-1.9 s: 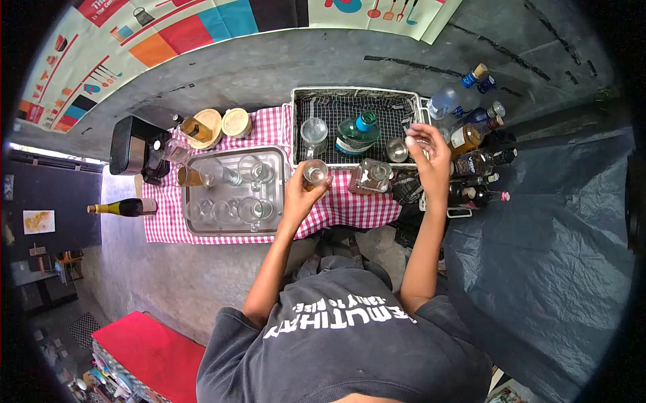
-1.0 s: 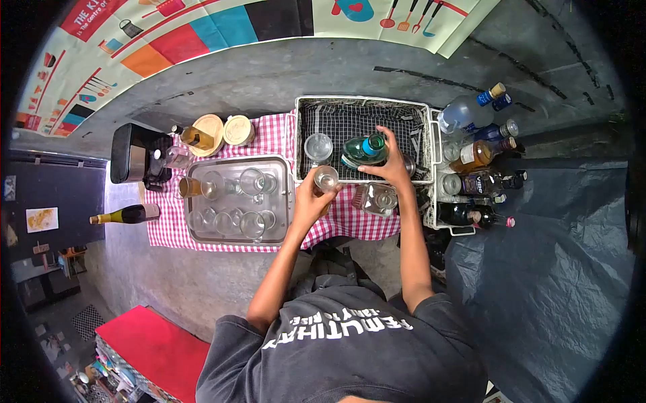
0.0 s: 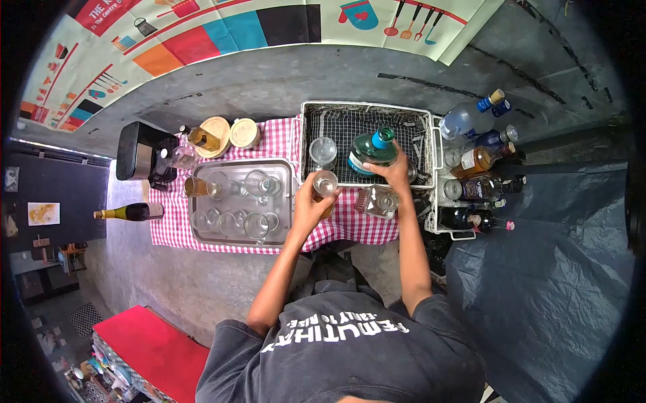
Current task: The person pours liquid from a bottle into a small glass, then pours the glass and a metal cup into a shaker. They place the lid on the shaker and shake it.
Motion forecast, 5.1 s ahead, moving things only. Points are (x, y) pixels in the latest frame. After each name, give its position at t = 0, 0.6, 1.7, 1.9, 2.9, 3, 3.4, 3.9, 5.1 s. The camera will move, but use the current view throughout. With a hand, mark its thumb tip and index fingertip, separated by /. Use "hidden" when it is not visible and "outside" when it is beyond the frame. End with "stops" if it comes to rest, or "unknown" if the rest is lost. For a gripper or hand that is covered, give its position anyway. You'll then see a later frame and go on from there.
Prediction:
green Singleton whisky bottle: (372, 151) (471, 164) (349, 288) (334, 288) (301, 290) (299, 289) (299, 290) (303, 295) (307, 300)
small clear shot glass: (324, 185) (321, 195) (315, 236) (306, 234) (295, 232) (294, 232) (294, 234) (300, 239) (305, 243)
left hand: (338, 192)/(327, 175) (337, 202)/(327, 187) (327, 249)/(321, 224) (317, 249)/(313, 224) (298, 248)/(297, 221) (297, 247)/(296, 221) (296, 247)/(298, 224) (299, 250)/(303, 229) (302, 255)/(309, 234)
right hand: (365, 165)/(375, 144) (458, 169)/(480, 142) (344, 295)/(361, 264) (331, 295)/(346, 268) (296, 293)/(315, 277) (295, 292)/(314, 275) (294, 292)/(315, 277) (295, 295)/(319, 283) (299, 298)/(320, 286)

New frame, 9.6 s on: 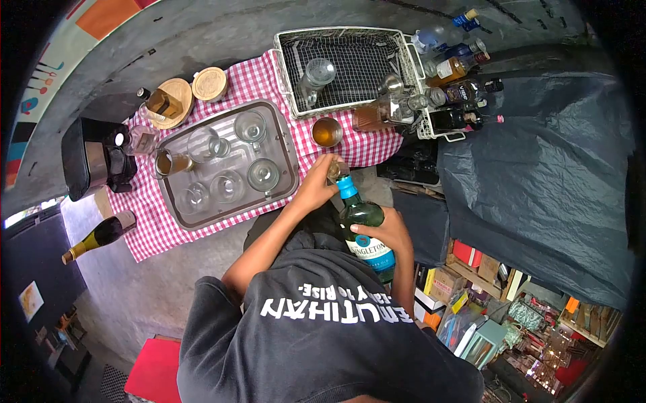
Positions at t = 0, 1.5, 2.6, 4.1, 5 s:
green Singleton whisky bottle: hidden (372, 219) (473, 101) (367, 71) (365, 72)
small clear shot glass: (337, 171) (347, 161) (326, 128) (322, 121) (336, 150)
left hand: (340, 185)/(340, 160) (347, 175)/(351, 151) (347, 134)/(330, 116) (341, 127)/(317, 111) (342, 164)/(336, 135)

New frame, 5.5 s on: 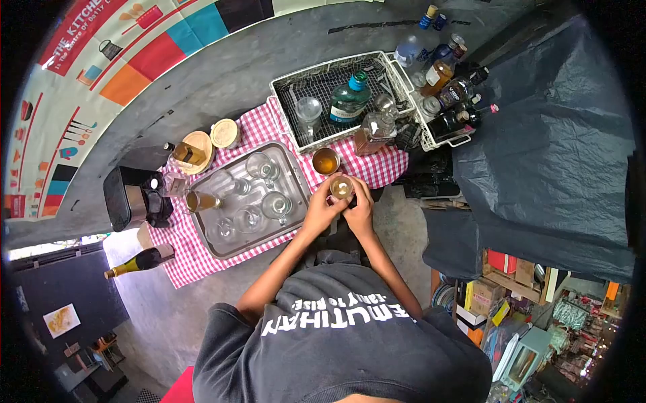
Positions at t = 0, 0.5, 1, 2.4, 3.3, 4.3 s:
small clear shot glass: (341, 188) (361, 182) (366, 182) (355, 178) (334, 187) (329, 187)
metal cup with amber liquid: (325, 161) (325, 161) (324, 163) (323, 178) (328, 186) (323, 188)
left hand: (347, 202)/(339, 174) (329, 183)/(316, 160) (335, 176)/(312, 154) (337, 196)/(313, 160) (339, 202)/(319, 169) (335, 200)/(316, 170)
right hand: (334, 197)/(347, 176) (351, 190)/(365, 173) (356, 188)/(370, 173) (343, 190)/(355, 165) (329, 198)/(338, 171) (323, 198)/(331, 173)

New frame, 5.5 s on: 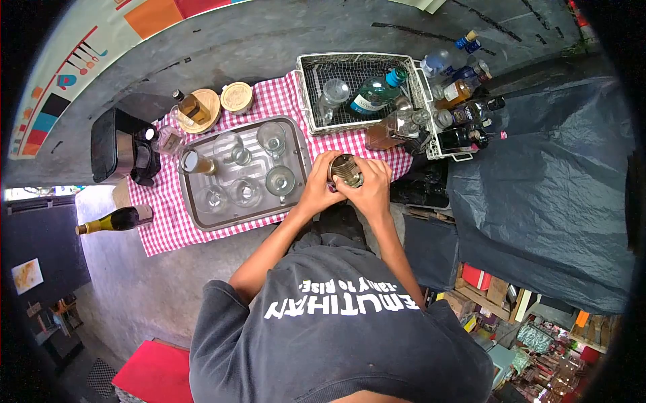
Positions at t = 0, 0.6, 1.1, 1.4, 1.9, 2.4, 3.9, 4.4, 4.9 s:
small clear shot glass: (348, 172) (351, 171) (353, 170) (357, 169) (359, 167) (364, 171) (374, 173) (375, 175) (358, 181)
metal cup with amber liquid: (341, 171) (342, 170) (341, 166) (342, 165) (345, 165) (342, 165) (338, 146) stops
left hand: (348, 189)/(338, 152) (348, 188)/(338, 152) (348, 184)/(337, 149) (349, 183)/(337, 147) (349, 185)/(337, 147) (348, 185)/(335, 148) (337, 163)/(338, 128) (338, 161)/(331, 129) (355, 196)/(357, 168)
right hand: (339, 179)/(355, 159) (342, 177)/(357, 159) (343, 180)/(358, 161) (348, 176)/(363, 157) (352, 174)/(367, 167) (355, 177)/(366, 170) (366, 178)/(376, 169) (366, 181)/(377, 170) (348, 189)/(365, 171)

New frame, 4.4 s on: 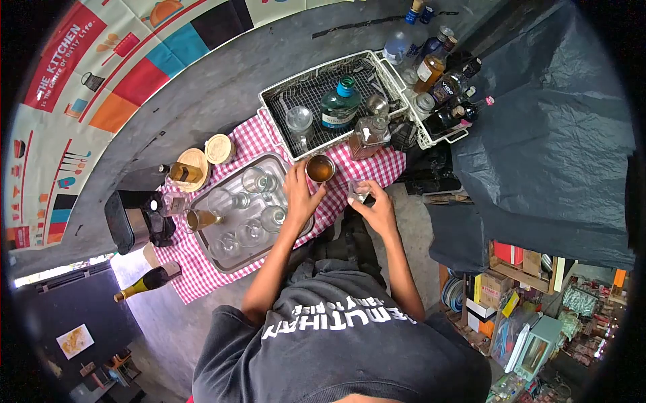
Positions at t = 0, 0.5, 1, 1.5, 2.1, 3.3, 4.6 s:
green Singleton whisky bottle: (340, 105) (340, 105) (340, 105) (340, 105) (337, 105) (337, 104) (448, 112)
small clear shot glass: (358, 190) (342, 201) (325, 198) (314, 165) (309, 144) (313, 136) (323, 151)
left hand: (321, 186)/(303, 159) (343, 217)/(337, 189) (333, 208)/(322, 186) (322, 175)/(311, 153) (318, 149)/(303, 132) (325, 137)/(306, 125) (336, 157)/(319, 136)
right hand: (350, 200)/(360, 184) (333, 213)/(346, 190) (330, 211)/(338, 182) (399, 110)/(397, 99) (343, 115)/(332, 85) (338, 114)/(338, 91) (449, 111)/(471, 94)

